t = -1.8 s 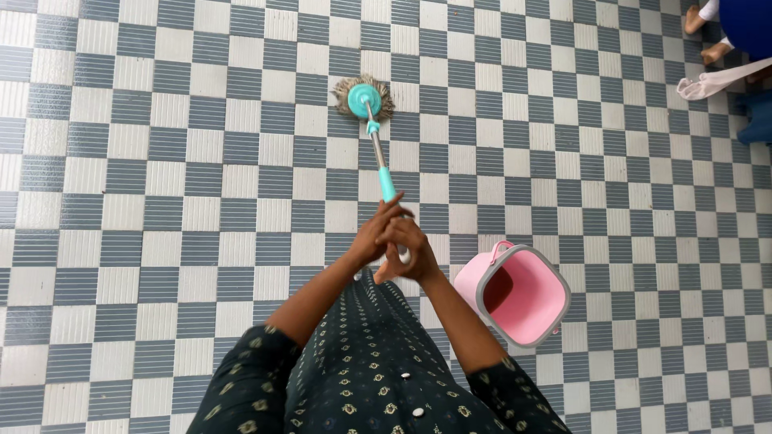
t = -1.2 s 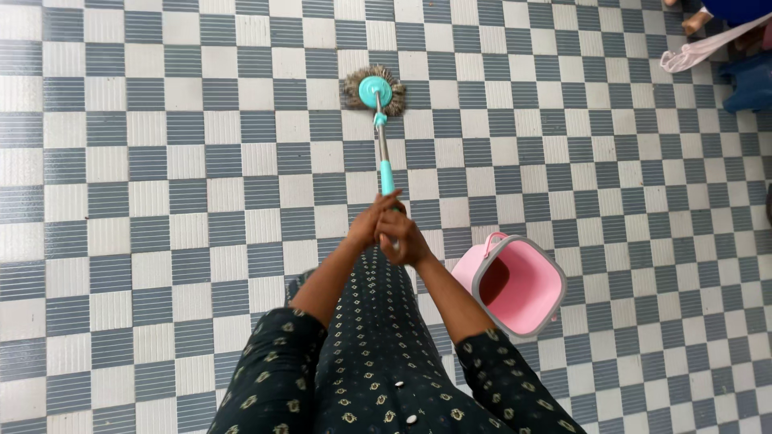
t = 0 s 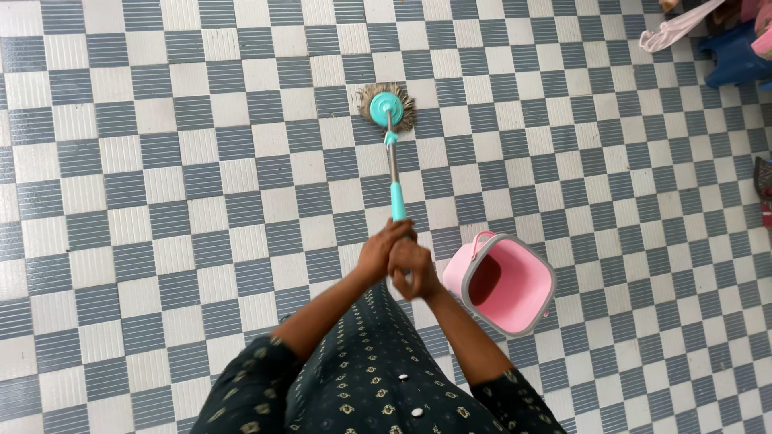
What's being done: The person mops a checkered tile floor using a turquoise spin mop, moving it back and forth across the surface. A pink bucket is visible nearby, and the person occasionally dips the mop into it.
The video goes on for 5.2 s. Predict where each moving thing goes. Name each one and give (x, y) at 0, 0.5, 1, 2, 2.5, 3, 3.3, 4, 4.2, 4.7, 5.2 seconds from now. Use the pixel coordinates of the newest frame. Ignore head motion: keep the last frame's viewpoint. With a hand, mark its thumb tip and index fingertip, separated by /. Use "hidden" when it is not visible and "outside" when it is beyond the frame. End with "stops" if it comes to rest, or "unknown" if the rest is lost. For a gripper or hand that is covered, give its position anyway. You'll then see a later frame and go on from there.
turquoise spin mop: (393, 163) (392, 159) (385, 141) (348, 151) (298, 83) (280, 142) (254, 85) (229, 137) (199, 93) (200, 150) (141, 99)
left hand: (407, 246)/(413, 236) (408, 238)/(415, 217) (406, 235)/(414, 209) (399, 231)/(401, 215) (350, 141)/(350, 139) (348, 218)/(351, 202) (312, 142)/(318, 126) (310, 203)/(311, 189) (274, 146)/(272, 135) (293, 209)/(290, 199) (222, 140)/(224, 139)
right hand: (398, 268)/(397, 273) (407, 262)/(404, 260) (415, 246)/(413, 242) (402, 235)/(404, 231) (338, 155)/(338, 149) (334, 222)/(333, 218) (295, 144)/(293, 135) (287, 207)/(286, 205) (250, 165)/(245, 154) (263, 228)/(260, 219) (196, 165)/(191, 154)

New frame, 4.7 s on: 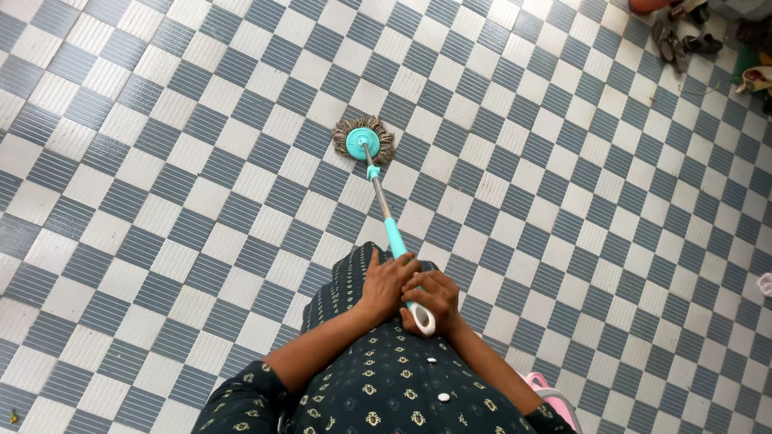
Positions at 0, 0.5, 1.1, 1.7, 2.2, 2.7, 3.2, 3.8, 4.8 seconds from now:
turquoise spin mop: (381, 198) (364, 135) (342, 171) (323, 197) (296, 138) (299, 200) (267, 159) (252, 177) (301, 145)
left hand: (412, 277)/(414, 267) (391, 188)/(391, 187) (383, 230)/(384, 220) (383, 264)/(384, 254) (348, 191)/(349, 188) (368, 259)/(368, 246) (335, 204)/(336, 199) (326, 215)/(324, 210) (346, 214)/(351, 198)
right hand: (404, 303)/(409, 296) (377, 214)/(381, 205) (371, 253)/(376, 250) (372, 293)/(375, 283) (336, 223)/(334, 211) (358, 285)/(359, 278) (328, 237)/(324, 226) (322, 246)/(316, 239) (342, 235)/(335, 236)

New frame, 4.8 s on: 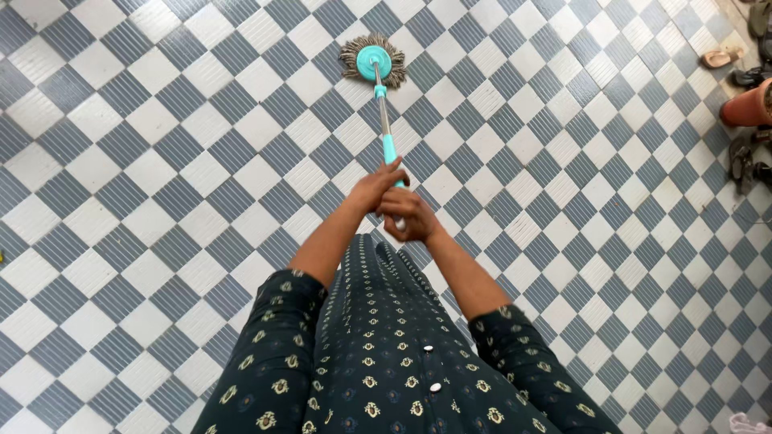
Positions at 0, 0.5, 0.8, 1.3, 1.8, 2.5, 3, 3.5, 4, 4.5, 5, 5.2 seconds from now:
turquoise spin mop: (384, 116) (430, 167) (449, 134) (473, 186) (509, 182) (552, 179) (552, 234) (575, 215) (573, 239) (578, 251) (601, 239) (595, 242)
left hand: (393, 197)/(403, 183) (422, 241)/(430, 237) (425, 210)/(440, 202) (444, 260)/(451, 257) (469, 249)/(477, 247) (504, 239)/(515, 237) (503, 300)/(511, 297) (519, 272)/(527, 271) (511, 295)/(520, 295) (512, 307)/(520, 308) (540, 283)/(550, 283) (529, 285)/(537, 289)
right hand: (391, 215)/(384, 214) (405, 266)/(400, 262) (419, 224)/(421, 225) (430, 281)/(429, 279) (459, 269)/(458, 268) (507, 252)/(505, 251) (505, 323)/(505, 321) (525, 284)/(524, 284) (525, 311)/(525, 310) (523, 325)/(525, 325) (555, 285)/(554, 286) (536, 296)/(537, 298)

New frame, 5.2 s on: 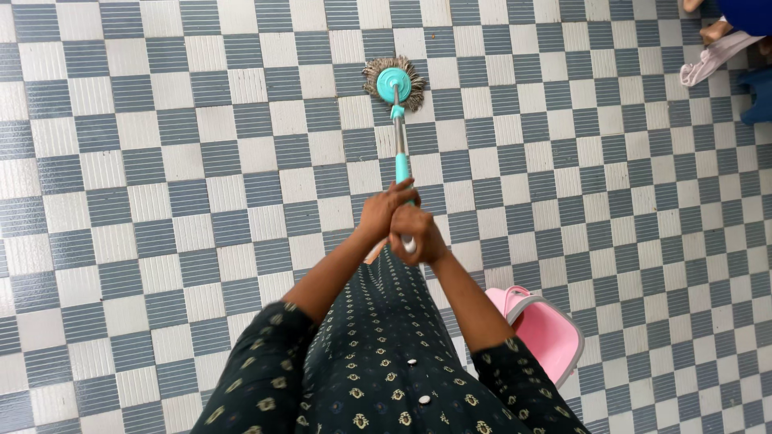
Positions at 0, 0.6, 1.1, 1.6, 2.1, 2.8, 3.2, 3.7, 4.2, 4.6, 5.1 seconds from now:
turquoise spin mop: (399, 135) (397, 142) (388, 168) (391, 134) (390, 198) (389, 201) (382, 224) (405, 228) (438, 250) (450, 249) (469, 283)
left hand: (406, 209)/(413, 205) (406, 221)/(415, 216) (399, 255)/(404, 251) (397, 208)/(408, 201) (401, 270)/(409, 261) (394, 271)/(405, 265) (391, 297)/(404, 287) (400, 296)/(412, 292) (429, 308)/(440, 302) (431, 315)/(441, 314) (450, 342)/(458, 339)
right hand: (395, 236)/(397, 237) (394, 247)/(397, 248) (387, 299)/(392, 296) (386, 235)/(391, 236) (380, 310)/(388, 310) (376, 311)/(379, 312) (377, 340)/(380, 342) (387, 341)/(391, 341) (427, 355)/(431, 358) (424, 365)/(429, 367) (451, 394)/(457, 399)

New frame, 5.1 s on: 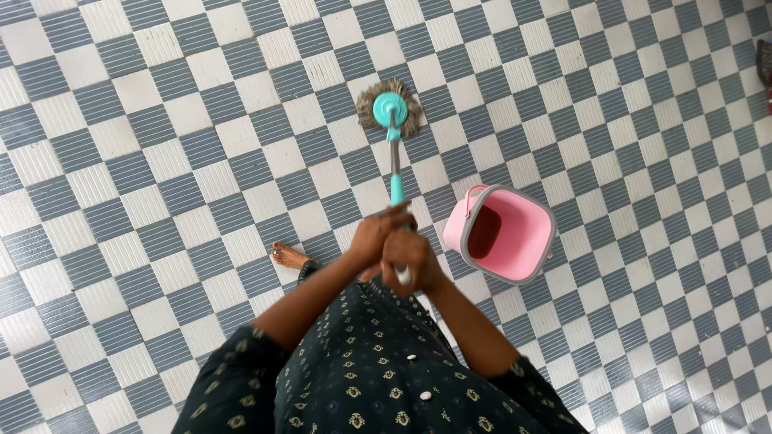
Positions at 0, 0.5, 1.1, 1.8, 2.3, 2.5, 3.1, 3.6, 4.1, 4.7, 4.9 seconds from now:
turquoise spin mop: (394, 158) (409, 166) (426, 139) (392, 175) (374, 159) (356, 199) (311, 150) (289, 226) (255, 186) (240, 235) (210, 199)
left hand: (401, 235)/(409, 229) (403, 251)/(413, 245) (418, 211)/(429, 205) (411, 256)/(418, 245) (403, 238)/(407, 227) (409, 277)/(413, 263) (354, 220)/(357, 213) (357, 291)/(356, 281) (315, 248)/(316, 236) (313, 278)/(316, 258) (287, 238)/(284, 227)
right hand: (388, 262)/(394, 264) (392, 284)/(399, 283) (405, 237)/(413, 236) (416, 294)/(422, 294) (407, 282)/(410, 277) (426, 328)/(430, 324) (348, 259)/(351, 257) (353, 352)/(359, 348) (304, 296)/(307, 292) (306, 335)/(309, 333) (268, 290)/(270, 288)

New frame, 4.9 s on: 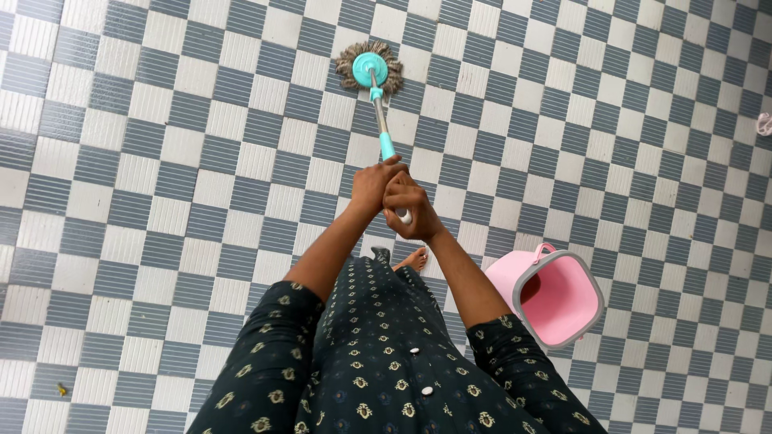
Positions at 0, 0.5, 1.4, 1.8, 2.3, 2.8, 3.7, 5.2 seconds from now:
turquoise spin mop: (380, 116) (353, 180) (321, 179) (304, 123) (298, 182) (281, 136) (248, 132) (215, 173)
left hand: (397, 187)/(401, 177) (390, 269)/(393, 256) (375, 252)/(375, 241) (343, 195)/(345, 189) (358, 250)/(357, 241) (335, 202)/(335, 199) (315, 190)/(314, 183) (301, 208)/(297, 201)
right hand: (390, 214)/(393, 214) (385, 321)/(389, 316) (368, 306)/(376, 298) (331, 236)/(338, 234) (349, 303)/(356, 296) (322, 253)/(329, 249) (300, 231)/(306, 229) (309, 250)/(309, 242)

